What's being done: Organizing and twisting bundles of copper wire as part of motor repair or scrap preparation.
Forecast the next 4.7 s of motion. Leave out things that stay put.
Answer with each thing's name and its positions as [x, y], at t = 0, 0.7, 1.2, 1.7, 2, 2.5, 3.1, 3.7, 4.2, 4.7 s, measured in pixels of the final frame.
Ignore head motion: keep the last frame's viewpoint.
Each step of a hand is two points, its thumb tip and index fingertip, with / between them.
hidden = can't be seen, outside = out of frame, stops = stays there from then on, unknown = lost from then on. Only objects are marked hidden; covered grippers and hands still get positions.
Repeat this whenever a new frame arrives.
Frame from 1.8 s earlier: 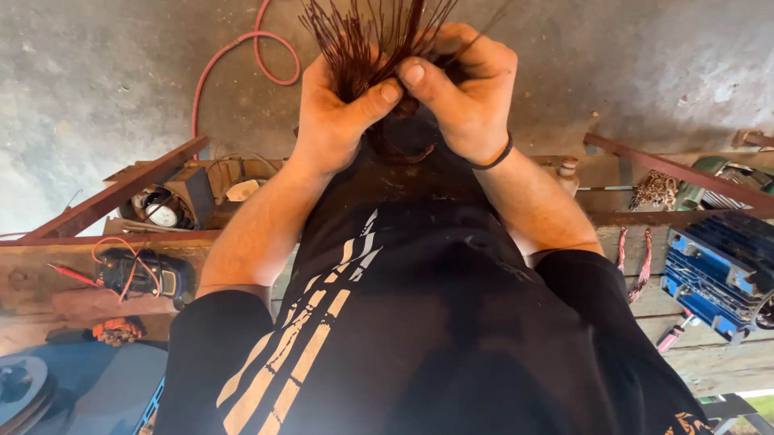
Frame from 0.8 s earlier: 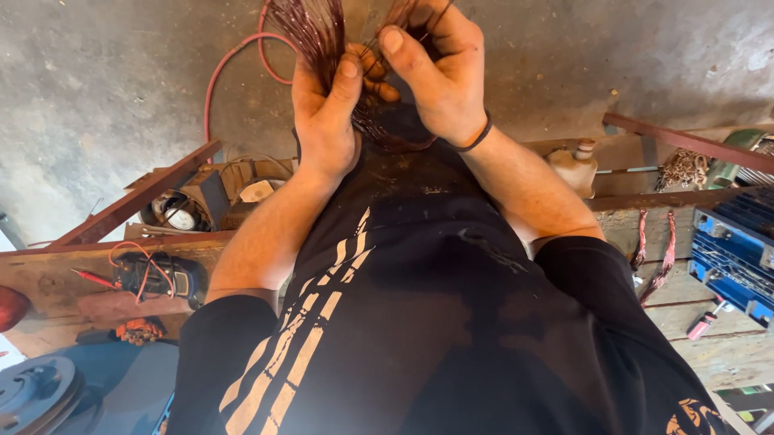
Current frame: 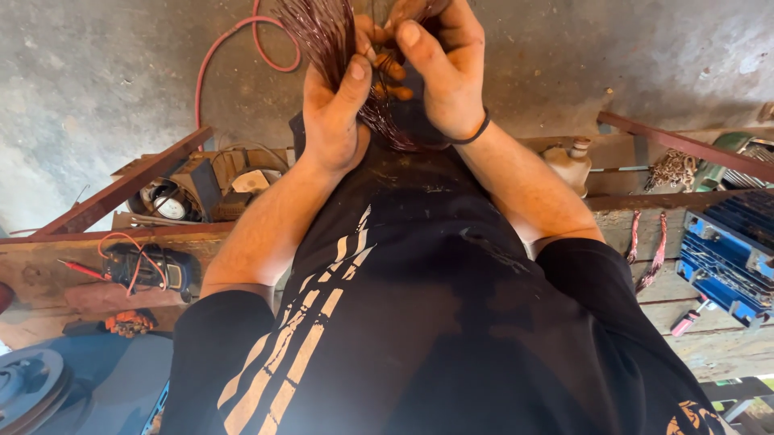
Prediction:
bundle of copper wire: [339, 63] [349, 68] [356, 66] [352, 64] [352, 64] [345, 62] [344, 61] [354, 63] stops
left hand: [358, 67]/[364, 43] [382, 68]/[369, 32] [389, 71]/[383, 45] [372, 62]/[369, 36] [374, 65]/[368, 49] [363, 58]/[366, 44] [363, 57]/[365, 34] [381, 64]/[375, 29] [374, 57]/[371, 31] [382, 58]/[377, 28]
right hand: [410, 28]/[408, 22] [383, 45]/[383, 25] [391, 45]/[391, 28] [395, 31]/[395, 33] [390, 36]/[395, 38] [393, 30]/[394, 22] [398, 21]/[402, 15] [387, 31]/[388, 24] [386, 27]/[395, 30] [401, 10]/[408, 8]

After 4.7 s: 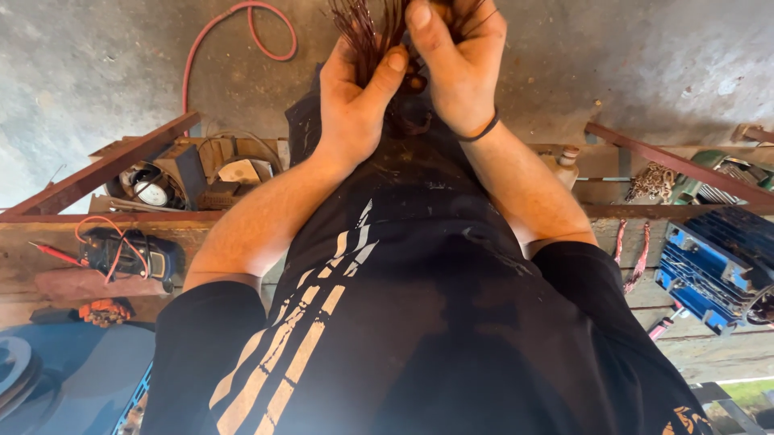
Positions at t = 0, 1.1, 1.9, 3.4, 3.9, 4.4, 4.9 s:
bundle of copper wire: [373, 58] [367, 61] [362, 58] [369, 33] [398, 12] outside [361, 88]
left hand: [398, 57]/[394, 27] [388, 53]/[387, 23] [365, 44]/[378, 38] [381, 29]/outside [410, 24]/[408, 25] outside [386, 69]/[378, 54]
right hand: [421, 11]/[428, 9] [428, 13]/outside [455, 14]/[438, 12] outside/[459, 25] outside [416, 34]/[403, 20] [394, 107]/[379, 92]

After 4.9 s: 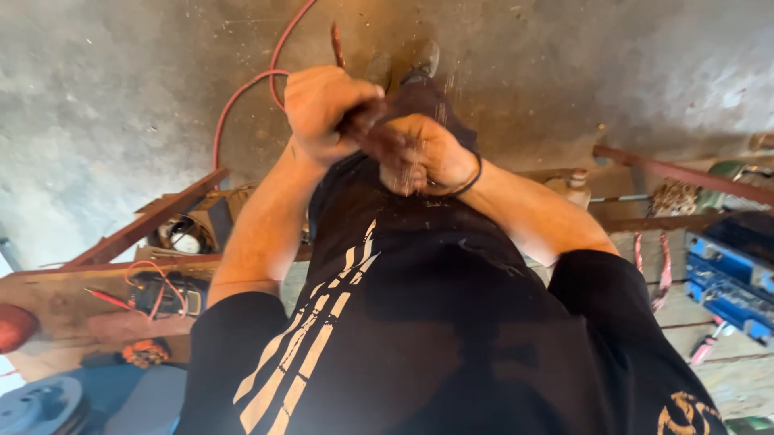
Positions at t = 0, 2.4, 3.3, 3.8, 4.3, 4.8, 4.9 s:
bundle of copper wire: [363, 123] [332, 102] [279, 77] [285, 75] [279, 65] [355, 78] [357, 75]
left hand: [381, 105]/[373, 93] [327, 75]/[320, 67] [293, 62]/[289, 59] [296, 68]/[289, 64] [258, 39]/[291, 46] [370, 86]/[380, 80] [368, 88]/[379, 73]
right hand: [393, 138]/[380, 127] [427, 129]/[428, 161] [410, 132]/[435, 63] [425, 115]/[422, 117] [392, 156]/[392, 165] [392, 83]/[396, 61] [379, 79]/[388, 64]

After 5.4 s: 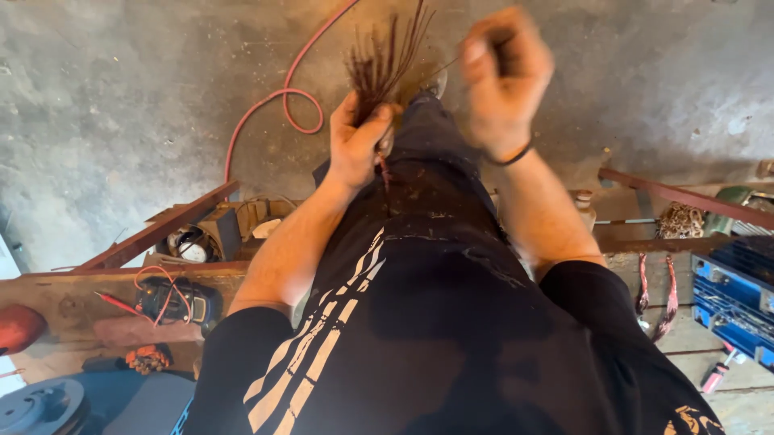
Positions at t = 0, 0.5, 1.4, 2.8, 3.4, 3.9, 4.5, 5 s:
bundle of copper wire: [374, 97] [388, 96] [378, 94] [377, 92] [381, 96] [382, 96] [388, 89] [385, 83]
left hand: [385, 109]/[393, 108] [399, 103]/[406, 90] [391, 99]/[388, 87] [386, 95]/[385, 82] [395, 101]/[391, 82] [393, 105]/[392, 95] [403, 98]/[400, 76] [401, 91]/[399, 73]
right hand: [481, 37]/[481, 42] [410, 95]/[423, 87] [415, 81]/[424, 84] [419, 71]/[416, 73] [426, 72]/[437, 52] [431, 71]/[435, 56] [431, 71]/[433, 70] [434, 68]/[423, 67]

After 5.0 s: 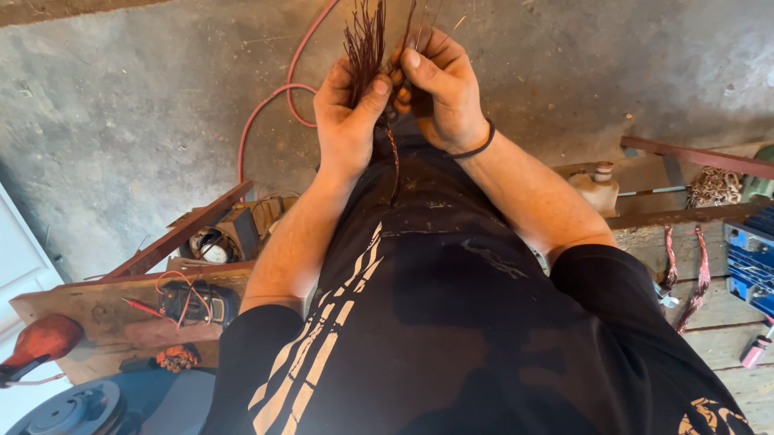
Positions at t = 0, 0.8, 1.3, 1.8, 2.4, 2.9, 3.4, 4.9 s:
bundle of copper wire: [366, 75] [360, 78] [350, 79] [357, 83] [355, 81] [345, 73] stops
left hand: [384, 82]/[381, 63] [377, 85]/[374, 62] [366, 85]/[367, 72] [374, 90]/[374, 69] [374, 85]/[369, 62] [358, 73]/[357, 59] [355, 75]/[354, 55] [355, 76]/[325, 38]
right hand: [414, 54]/[404, 54] [406, 57]/[399, 53] [400, 47]/[385, 50] [398, 58]/[396, 41] [387, 67]/[388, 51] [379, 75]/[385, 60] [378, 80]/[381, 69] [393, 72]/[388, 47]

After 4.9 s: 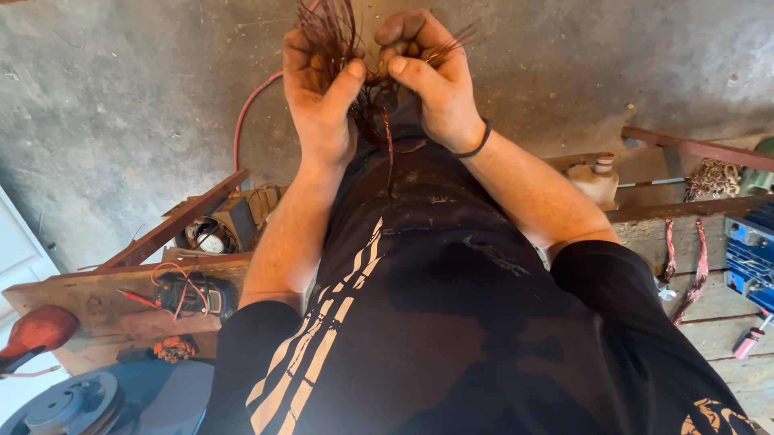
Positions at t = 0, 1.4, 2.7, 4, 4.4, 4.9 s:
left hand: [356, 66]/[324, 25] [351, 65]/[328, 24] [364, 68]/[364, 47] [367, 67]/[364, 43] [375, 70]/[372, 49] [372, 70]/[371, 42]
right hand: [397, 62]/[392, 35] [387, 49]/[386, 37] [383, 57]/[387, 50] [391, 52]/[390, 42] [397, 51]/[394, 36] [399, 48]/[386, 30]

